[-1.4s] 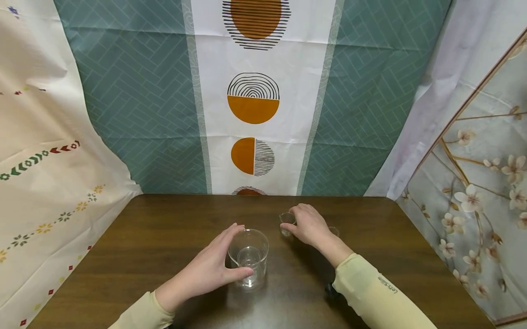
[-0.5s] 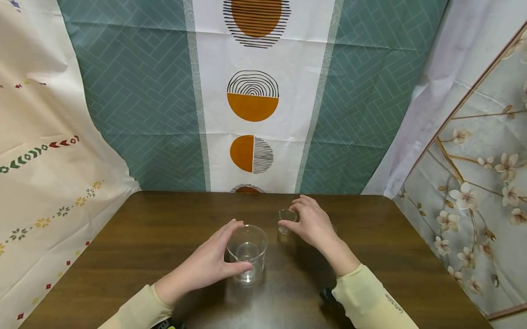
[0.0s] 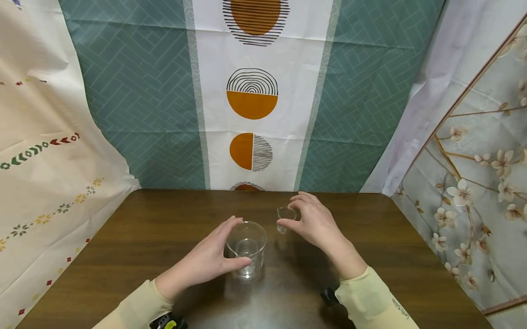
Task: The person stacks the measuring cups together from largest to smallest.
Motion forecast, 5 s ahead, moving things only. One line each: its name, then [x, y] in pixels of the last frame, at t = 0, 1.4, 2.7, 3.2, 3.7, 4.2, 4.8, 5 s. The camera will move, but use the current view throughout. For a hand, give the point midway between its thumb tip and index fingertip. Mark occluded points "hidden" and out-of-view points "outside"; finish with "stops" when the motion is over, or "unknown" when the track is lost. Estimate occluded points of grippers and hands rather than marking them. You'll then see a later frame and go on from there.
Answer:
medium clear glass beaker: [285, 220] [279, 217] [270, 217] [263, 219] [257, 222] [253, 226] [250, 231] [249, 233]
right hand: [281, 217] [275, 215] [266, 215] [259, 217] [251, 219] [248, 224] [244, 228] [243, 230]

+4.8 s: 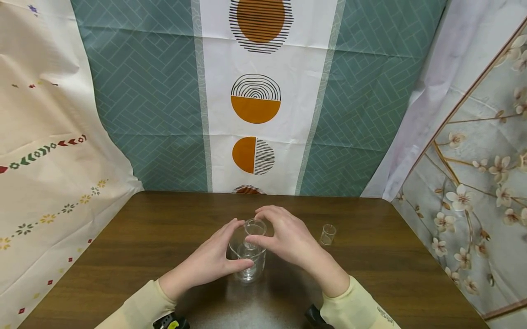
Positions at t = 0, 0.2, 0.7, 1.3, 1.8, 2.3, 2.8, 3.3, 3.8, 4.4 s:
medium clear glass beaker: [254, 235] [253, 237] [252, 240] [252, 244] [252, 247] [252, 249] [251, 251] stops
right hand: [249, 232] [248, 234] [247, 236] [246, 239] [246, 240] [246, 242] [246, 244] [246, 245] stops

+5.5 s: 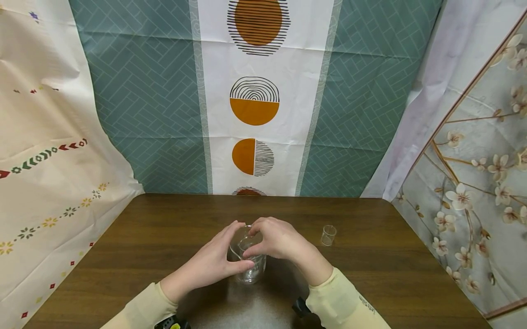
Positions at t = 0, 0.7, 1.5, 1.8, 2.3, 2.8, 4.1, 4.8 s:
right hand: [243, 249] [243, 249] [244, 247] [245, 243] [249, 238] [256, 231] [280, 223] [291, 219]

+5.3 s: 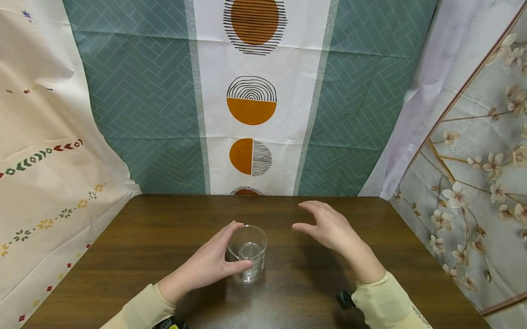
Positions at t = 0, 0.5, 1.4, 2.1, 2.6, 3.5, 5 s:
right hand: [294, 216] [298, 215] [307, 213] [315, 213] [319, 214] [323, 218] [325, 223]

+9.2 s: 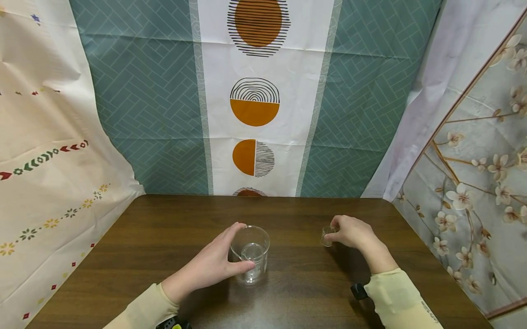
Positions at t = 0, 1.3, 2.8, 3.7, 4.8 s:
small clear glass beaker: [328, 236] [324, 229] [310, 227] [303, 229] [294, 232]
right hand: [327, 234] [322, 227] [308, 225] [301, 227] [293, 230]

